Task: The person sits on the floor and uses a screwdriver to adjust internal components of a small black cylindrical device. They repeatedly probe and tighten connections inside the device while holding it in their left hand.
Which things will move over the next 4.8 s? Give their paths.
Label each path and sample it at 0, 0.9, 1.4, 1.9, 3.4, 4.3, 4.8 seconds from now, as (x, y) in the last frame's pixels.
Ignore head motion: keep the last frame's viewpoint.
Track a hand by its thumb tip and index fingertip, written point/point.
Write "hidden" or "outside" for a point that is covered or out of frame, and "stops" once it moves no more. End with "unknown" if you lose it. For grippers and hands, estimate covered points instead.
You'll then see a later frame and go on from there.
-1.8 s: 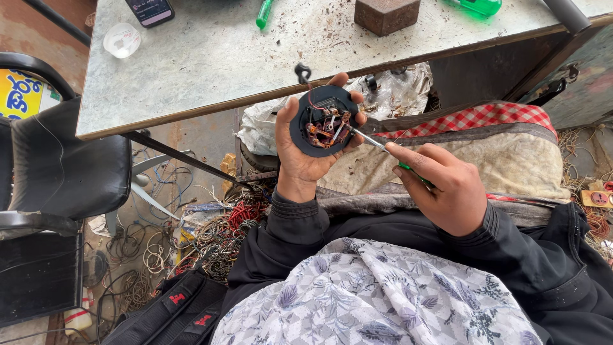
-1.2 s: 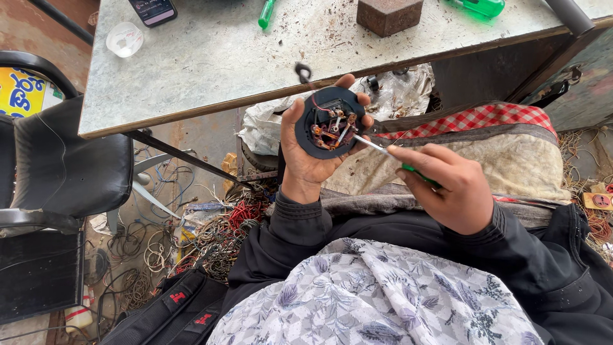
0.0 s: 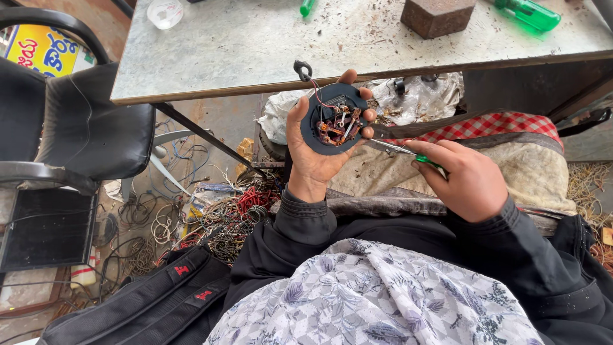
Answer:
round black device with copper wiring: (334, 120) (334, 125) (378, 141) (359, 136) (350, 132) (354, 141) (322, 127)
green-handled screwdriver with steel shaft: (412, 155) (395, 153) (428, 149) (428, 145) (402, 171) (418, 127) (408, 149)
left hand: (298, 100)/(351, 74) (297, 108)/(346, 81) (351, 118)/(403, 108) (325, 113)/(379, 92) (342, 134)/(361, 101) (330, 120)/(385, 101) (291, 112)/(342, 80)
right hand: (416, 166)/(407, 142) (400, 168)/(388, 138) (403, 162)/(425, 151) (417, 164)/(410, 147) (403, 183)/(389, 155) (430, 144)/(417, 115) (409, 167)/(402, 131)

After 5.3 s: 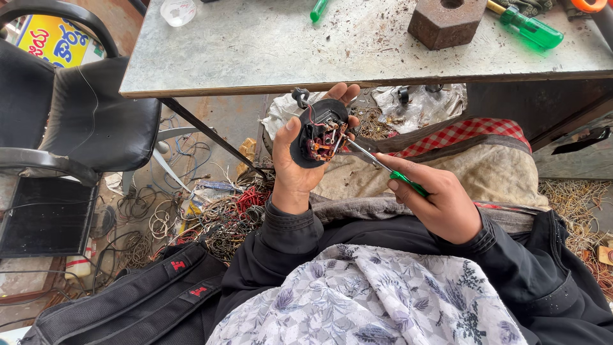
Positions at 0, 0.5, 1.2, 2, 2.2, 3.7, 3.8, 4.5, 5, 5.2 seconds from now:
round black device with copper wiring: (320, 134) (336, 135) (339, 131) (332, 134) (332, 132) (365, 139) (366, 138) stops
green-handled screwdriver with steel shaft: (389, 171) (387, 169) (385, 166) (388, 163) (393, 163) (425, 172) (431, 168) (430, 167) (424, 172) (423, 173)
left hand: (292, 121)/(340, 88) (332, 134)/(355, 100) (338, 129)/(355, 102) (322, 119)/(347, 95) (317, 116)/(347, 93) (358, 126)/(392, 102) (361, 125)/(391, 101) (362, 120)/(394, 98) stops
right hand: (393, 187)/(379, 153) (394, 187)/(379, 154) (388, 178)/(376, 152) (391, 169)/(396, 158) (395, 171)/(403, 161) (432, 187)/(434, 166) (436, 182)/(440, 157) (435, 182)/(444, 164) (423, 184)/(428, 161) (420, 183)/(427, 159)

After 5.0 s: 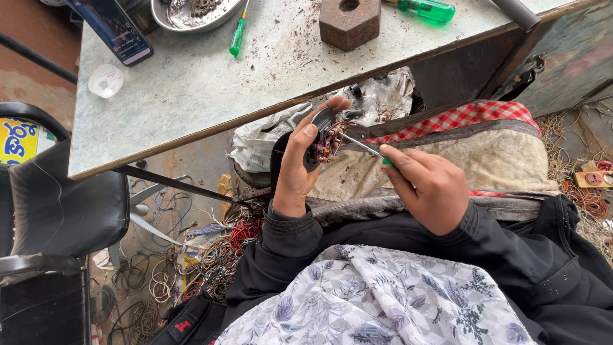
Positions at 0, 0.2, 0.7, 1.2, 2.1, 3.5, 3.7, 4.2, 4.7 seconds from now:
round black device with copper wiring: (322, 139) (321, 139) (311, 138) (346, 152) (344, 162) stops
green-handled screwdriver with steel shaft: (382, 157) (381, 158) (399, 152) (382, 159) (362, 161) (369, 167) (368, 169) (369, 167) (370, 163)
left hand: (312, 126)/(337, 99) (309, 125)/(335, 98) (288, 122)/(328, 96) (326, 129)/(372, 115) (329, 139)/(356, 136) (338, 142)/(367, 141) (338, 141)/(367, 141) (336, 141)/(365, 141) (334, 141)/(360, 139)
right hand: (385, 169)/(382, 146) (382, 169)/(379, 145) (395, 168)/(402, 152) (376, 163)/(381, 153) (359, 170)/(359, 158) (374, 174)/(373, 163) (375, 175)/(373, 166) (373, 174)/(373, 164) (371, 172)/(371, 161)

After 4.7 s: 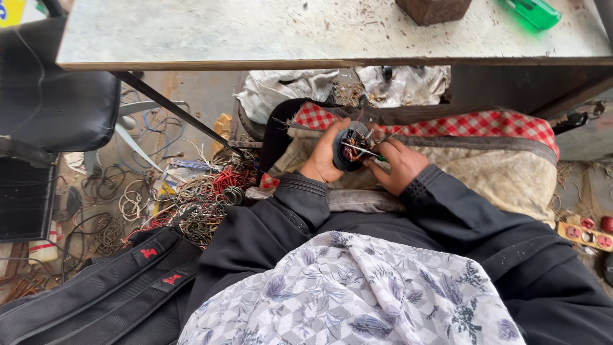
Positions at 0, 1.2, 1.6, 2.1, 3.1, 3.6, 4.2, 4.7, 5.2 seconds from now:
round black device with copper wiring: (352, 147) (362, 153) (362, 150) (362, 150) (361, 151) (358, 152) (362, 153) (368, 152) (371, 152)
green-handled screwdriver with steel shaft: (374, 154) (370, 165) (367, 163) (365, 160) (366, 164) (368, 163) (374, 159) (378, 165) (380, 169)
left hand: (345, 120)/(372, 126) (364, 126)/(382, 132) (363, 125)/(382, 134) (364, 125)/(382, 133) (365, 126)/(381, 134) (361, 128)/(377, 134) (367, 130)/(379, 137) (373, 127)/(388, 133) (374, 126)/(391, 133)
right hand: (372, 164)/(376, 153) (368, 169)/(369, 157) (369, 167)/(367, 155) (370, 167)/(368, 154) (369, 169)/(367, 155) (366, 170)/(367, 157) (371, 166)/(375, 159) (378, 174)/(380, 160) (384, 173)/(383, 163)

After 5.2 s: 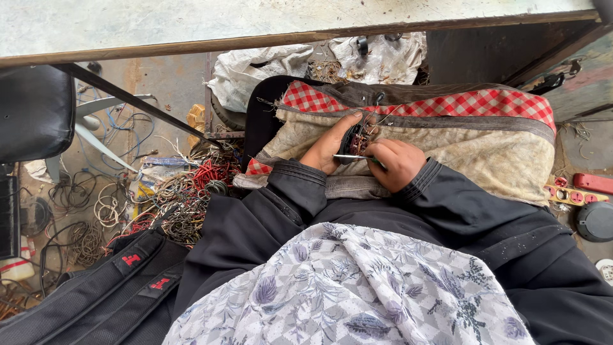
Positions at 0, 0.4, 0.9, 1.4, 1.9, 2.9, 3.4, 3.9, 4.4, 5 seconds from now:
round black device with copper wiring: (355, 141) (349, 139) (348, 141) (340, 132) (346, 136) (342, 136) (345, 136) stops
green-handled screwdriver with steel shaft: (366, 158) (363, 161) (357, 169) (377, 146) (369, 149) (363, 154) (361, 169) (360, 163) (361, 157) (358, 158)
left hand: (356, 114)/(374, 120) (348, 111)/(369, 118) (353, 111)/(372, 121) (329, 103)/(360, 115) (340, 105)/(366, 116) (340, 107)/(367, 118) (341, 106)/(366, 118) (348, 110)/(372, 122) (346, 106)/(370, 120) (341, 101)/(370, 117)
right hand: (370, 162)/(368, 152) (365, 167)/(361, 151) (364, 171)/(358, 151) (372, 151)/(371, 138) (367, 155)/(366, 140) (365, 160)/(367, 149) (365, 171)/(361, 155) (361, 165)/(362, 153) (361, 163)/(364, 148) (363, 162)/(359, 149)

